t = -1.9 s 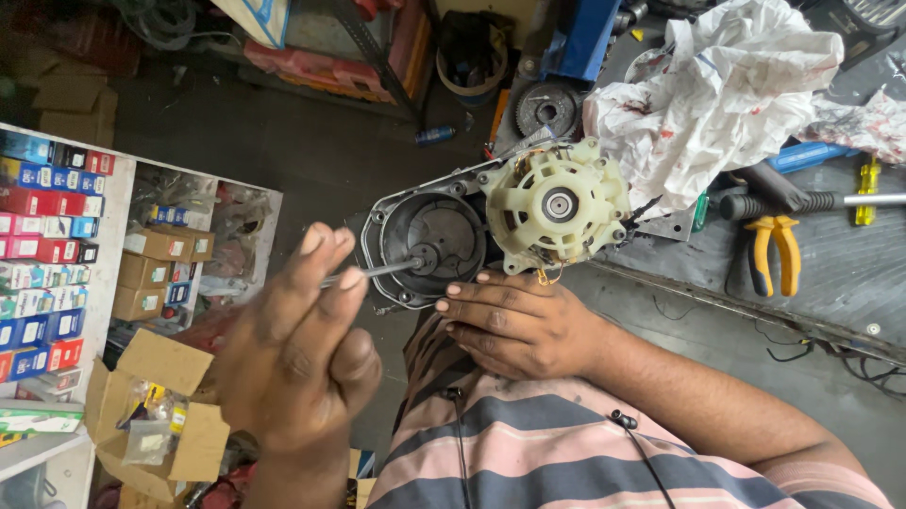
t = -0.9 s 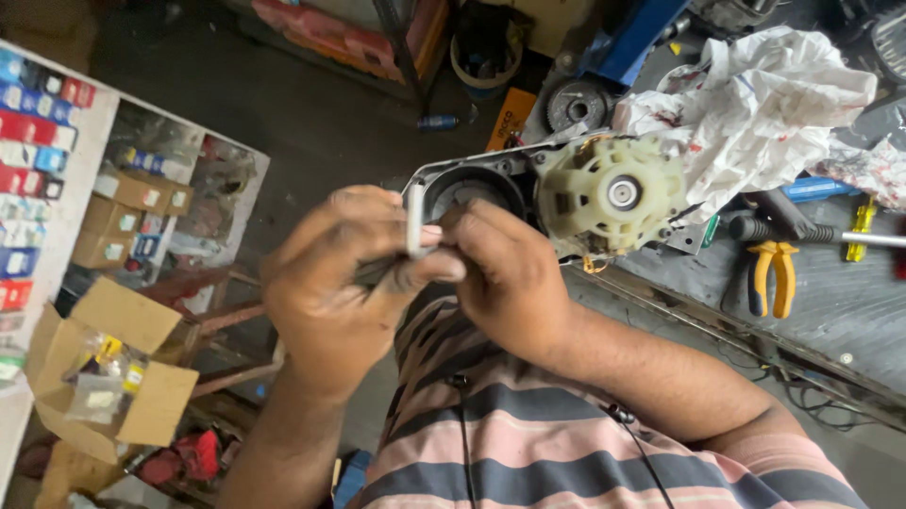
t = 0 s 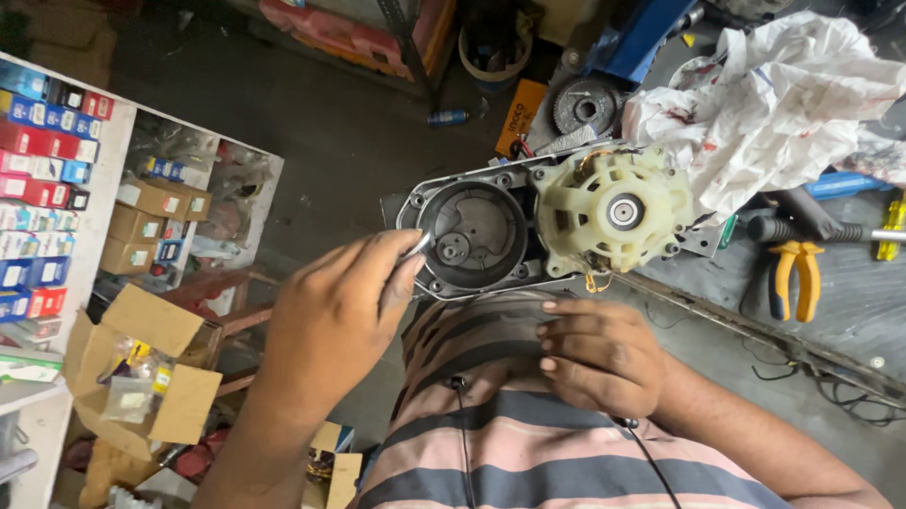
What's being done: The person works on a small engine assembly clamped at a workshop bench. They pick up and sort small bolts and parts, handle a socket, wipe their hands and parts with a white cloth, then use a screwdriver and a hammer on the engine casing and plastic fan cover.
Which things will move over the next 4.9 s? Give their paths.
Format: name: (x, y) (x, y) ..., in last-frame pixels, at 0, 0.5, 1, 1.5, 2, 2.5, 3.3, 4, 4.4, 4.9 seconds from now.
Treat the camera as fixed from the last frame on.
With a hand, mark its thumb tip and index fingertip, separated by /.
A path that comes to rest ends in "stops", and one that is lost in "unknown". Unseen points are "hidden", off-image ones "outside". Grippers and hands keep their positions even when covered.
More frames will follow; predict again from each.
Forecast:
silver L-shaped hex key: (420, 245) (436, 254) (442, 252) (445, 254) (445, 256) (334, 167) (379, 183) (454, 301) hidden hidden
left hand: (417, 268)/(408, 238) (434, 266)/(431, 249) (435, 266)/(433, 254) (442, 276)/(433, 265) (438, 273)/(433, 259) (421, 277)/(417, 277) (384, 231)/(362, 211) (426, 281)/(451, 278) (454, 337)/(473, 326) (451, 380)/(444, 326)
right hand: (541, 358)/(549, 357) (592, 325)/(626, 326) (600, 299)/(659, 302) (590, 303)/(645, 306) (587, 306)/(638, 312) (592, 301)/(643, 308) (562, 333)/(586, 335) (492, 278)/(494, 268) (470, 301)/(488, 269) (473, 301)/(466, 267)

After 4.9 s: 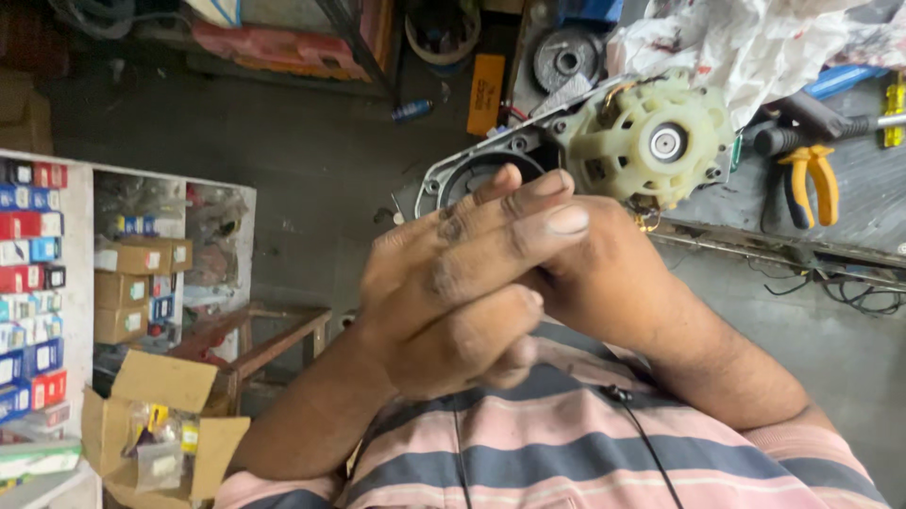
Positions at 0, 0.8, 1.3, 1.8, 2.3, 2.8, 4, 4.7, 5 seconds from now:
silver L-shaped hex key: hidden (473, 195) (473, 240) (473, 281) (563, 280) hidden (460, 258) (488, 231) (499, 221)
left hand: (548, 347)/(519, 295) (514, 239)/(507, 207) (513, 413)/(487, 337) (453, 230)/(467, 314) (558, 281)/(550, 249) (495, 258)/(509, 242) (422, 212)/(450, 279) (493, 250)/(525, 212) (531, 321)/(493, 309)
right hand: (512, 273)/(498, 239) (497, 264)/(491, 234) (504, 275)/(501, 247) (495, 278)/(494, 240) (502, 285)/(499, 266) (543, 296)/(552, 305) (565, 285)/(599, 292) (540, 282)/(549, 272) (530, 279)/(520, 265)

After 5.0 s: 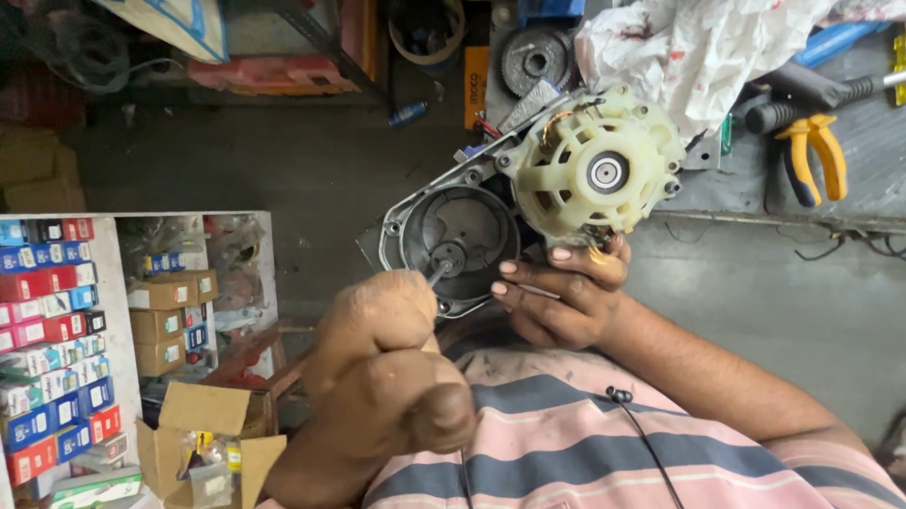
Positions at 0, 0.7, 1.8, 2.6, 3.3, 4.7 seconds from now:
silver L-shaped hex key: (436, 274) (437, 277) hidden (526, 292) (555, 244) (558, 223)
left hand: (472, 377)/(441, 362) (299, 425)/(391, 377) (450, 348)/(434, 367) (463, 336)/(470, 307) (437, 279)/(472, 281) (442, 258)/(468, 277)
right hand: (513, 296)/(499, 286) (516, 292)/(500, 283) (504, 293)/(503, 282) (460, 370)/(469, 295) (514, 326)/(561, 345) (533, 302)/(632, 299)

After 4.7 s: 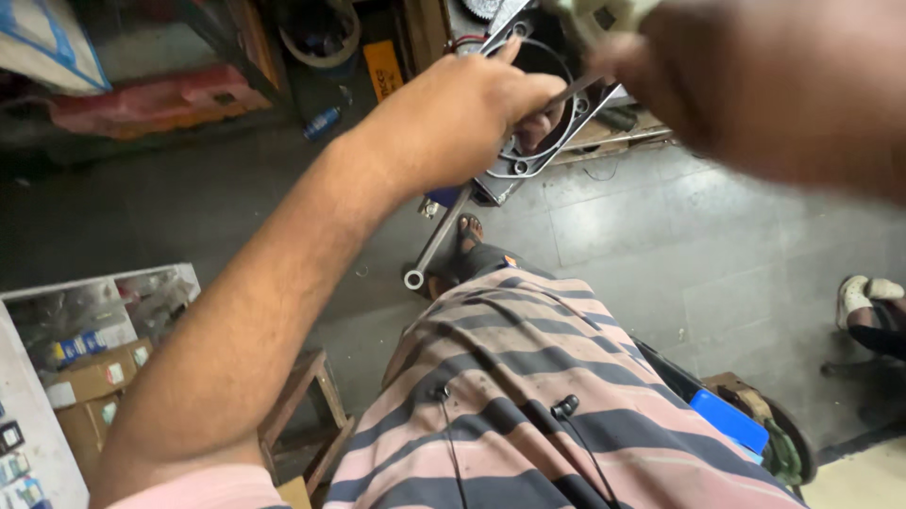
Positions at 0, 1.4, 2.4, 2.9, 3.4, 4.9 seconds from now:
silver L-shaped hex key: (569, 92) (407, 124) outside stops
left hand: (502, 120)/(536, 125) (556, 167)/(543, 168) (834, 22)/(832, 7) outside (902, 51)/(902, 38) (819, 221)/(789, 206)
right hand: (617, 102)/(701, 61) (689, 252)/(652, 214) (896, 73)/(882, 49) outside outside (838, 156)/(823, 143)

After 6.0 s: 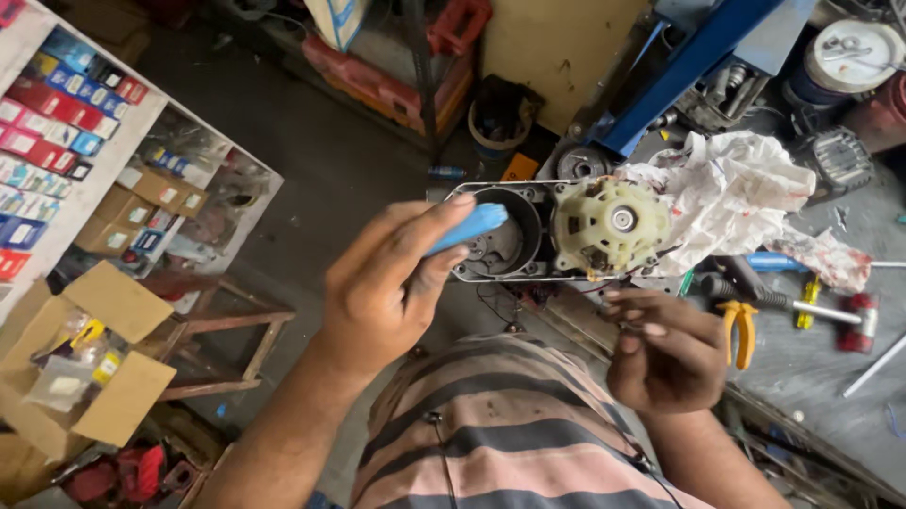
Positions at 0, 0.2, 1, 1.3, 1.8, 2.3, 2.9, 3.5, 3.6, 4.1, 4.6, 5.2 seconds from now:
blue T-handle wrench: (467, 228) (464, 208) (549, 223) (552, 223) (556, 222) (560, 221) (446, 250) (473, 236) (465, 231) (478, 235) (456, 220) (494, 217)
stained white cloth: (715, 191) (715, 191) (715, 191) (715, 191) (715, 191) (715, 191) (715, 191) (715, 191) (715, 191) (728, 196) (897, 222) (875, 195)
red-headed hammer with dark handle: (739, 274) (739, 274) (739, 274) (739, 274) (739, 274) (739, 274) (739, 274) (739, 274) (739, 274) (739, 274) (739, 274) (742, 195)
left hand: (464, 243)/(457, 199) (470, 237)/(467, 176) (495, 247)/(522, 180) (583, 252)/(540, 175) (719, 299)/(636, 151) (592, 233)/(560, 186) (588, 295)/(582, 224) (495, 232)/(501, 218) (490, 235)/(498, 228) (499, 238)/(506, 242) (489, 230)/(498, 226) (487, 237)/(493, 232)
right hand: (626, 326)/(647, 321) (558, 328)/(570, 322) (510, 273)/(515, 243) (487, 263)/(489, 235) (489, 256)/(496, 221) (483, 255)/(485, 223) (485, 264)/(480, 237) (494, 337)/(506, 275) (627, 330)/(629, 302) (752, 211)/(785, 183) (808, 247)/(824, 240) (742, 210)/(766, 188)

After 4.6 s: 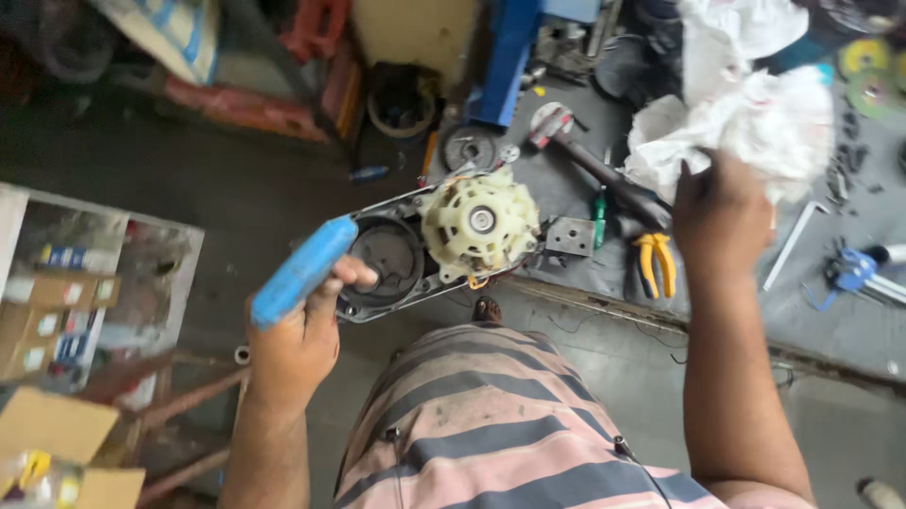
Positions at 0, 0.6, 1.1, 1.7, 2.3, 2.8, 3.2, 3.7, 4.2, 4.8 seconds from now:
blue T-handle wrench: (304, 270) (357, 245) (340, 262) (372, 263) (341, 293) (358, 263) (290, 322) (330, 282) (281, 302) (302, 313)
stained white cloth: (736, 127) (702, 113) stops
red-headed hammer with dark handle: (602, 170) (608, 135) (434, 273) (418, 278) (666, 164) (641, 178) stops
left hand: (343, 267)/(353, 260) (353, 269)/(354, 265) (359, 267)/(357, 264) (353, 276)/(359, 267) (299, 278)/(308, 247) (401, 289)/(349, 263) (291, 358)/(311, 337) (328, 378)/(318, 374) (273, 354)/(299, 314) (244, 286)/(241, 273)
right hand: (673, 170)/(685, 159) (610, 151)/(626, 123) (469, 330)/(484, 260) (423, 286)/(463, 240) (663, 182)/(683, 168) (652, 176)/(656, 163) (545, 243)/(547, 217) (550, 242)/(566, 204) (548, 241)/(558, 205) (562, 228)/(583, 208)

